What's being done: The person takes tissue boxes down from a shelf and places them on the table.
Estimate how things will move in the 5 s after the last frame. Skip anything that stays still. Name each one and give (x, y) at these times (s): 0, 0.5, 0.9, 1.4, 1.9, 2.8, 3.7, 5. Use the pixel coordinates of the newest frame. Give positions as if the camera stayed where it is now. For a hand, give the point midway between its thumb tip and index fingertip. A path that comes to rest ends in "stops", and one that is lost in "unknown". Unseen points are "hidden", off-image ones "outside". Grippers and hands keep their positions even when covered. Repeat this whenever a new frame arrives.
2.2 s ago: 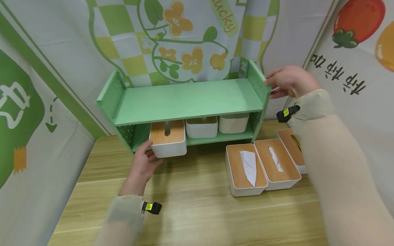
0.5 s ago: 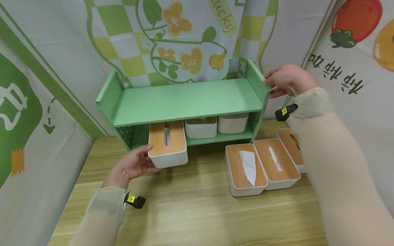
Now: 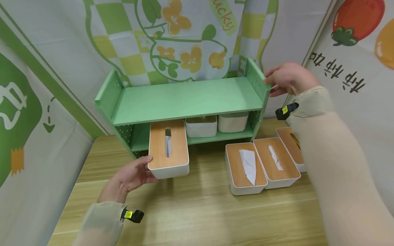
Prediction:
white tissue box with orange wooden lid: (169, 148) (175, 160) (183, 170) (191, 177) (195, 178) (198, 176) (208, 172) (214, 171)
left hand: (151, 155) (157, 168) (166, 178) (174, 185) (176, 185) (180, 181) (191, 178) (196, 178)

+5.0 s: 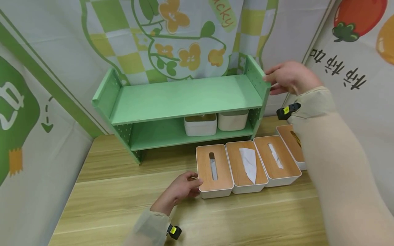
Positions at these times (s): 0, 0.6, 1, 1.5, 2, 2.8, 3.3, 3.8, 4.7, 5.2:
white tissue box with pale bamboo lid: (201, 124) (201, 124) (201, 124) (200, 123) (200, 123) (197, 125) (196, 126) (191, 127) (175, 132) (170, 134)
left hand: (196, 177) (196, 161) (207, 144) (209, 131) (209, 131) (206, 136) (209, 136) (205, 138) (188, 145) (185, 148)

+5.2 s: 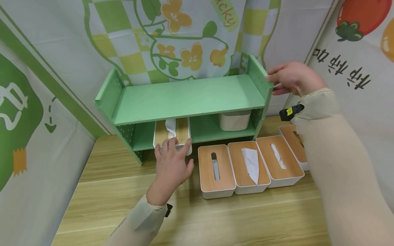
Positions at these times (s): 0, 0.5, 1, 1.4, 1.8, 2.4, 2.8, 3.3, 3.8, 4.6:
white tissue box with pale bamboo lid: (172, 135) (171, 136) (171, 137) (171, 138) (171, 138) (170, 141) (169, 144) (167, 148) (163, 157) (161, 177)
left hand: (187, 149) (180, 148) (146, 142) (151, 145) (149, 144) (152, 144) (152, 149) (148, 155) (146, 166) (144, 185)

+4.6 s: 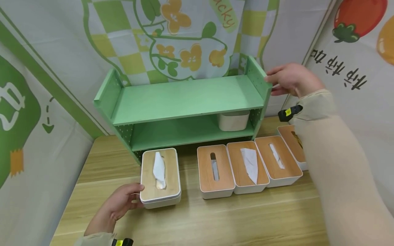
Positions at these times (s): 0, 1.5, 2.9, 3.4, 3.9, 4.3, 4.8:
white tissue box with pale bamboo lid: (161, 177) (174, 176) (183, 174) stops
left hand: (143, 185) (155, 179) (164, 174) (207, 157) (238, 139) (244, 128) (243, 126)

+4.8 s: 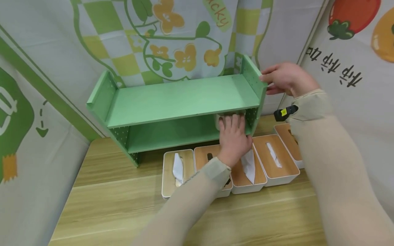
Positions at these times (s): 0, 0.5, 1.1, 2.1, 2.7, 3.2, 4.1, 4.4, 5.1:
cream tissue box: (230, 120) (229, 122) (226, 124) (208, 127) (194, 130) (174, 134) (157, 139) stops
left hand: (239, 126) (240, 129) (234, 133) (216, 138) (202, 140) (184, 144) (167, 150) (151, 146) (136, 150)

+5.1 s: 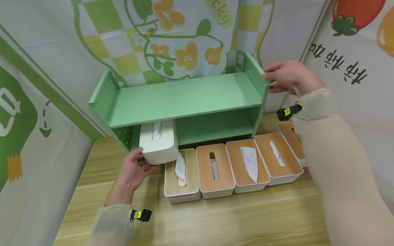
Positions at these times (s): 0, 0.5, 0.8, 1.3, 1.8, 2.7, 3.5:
cream tissue box: (159, 141) (157, 143) (153, 150) (144, 164) (138, 173) (147, 180) hidden
left hand: (138, 149) (138, 150) (136, 161) (124, 178) (118, 187) (128, 192) unknown

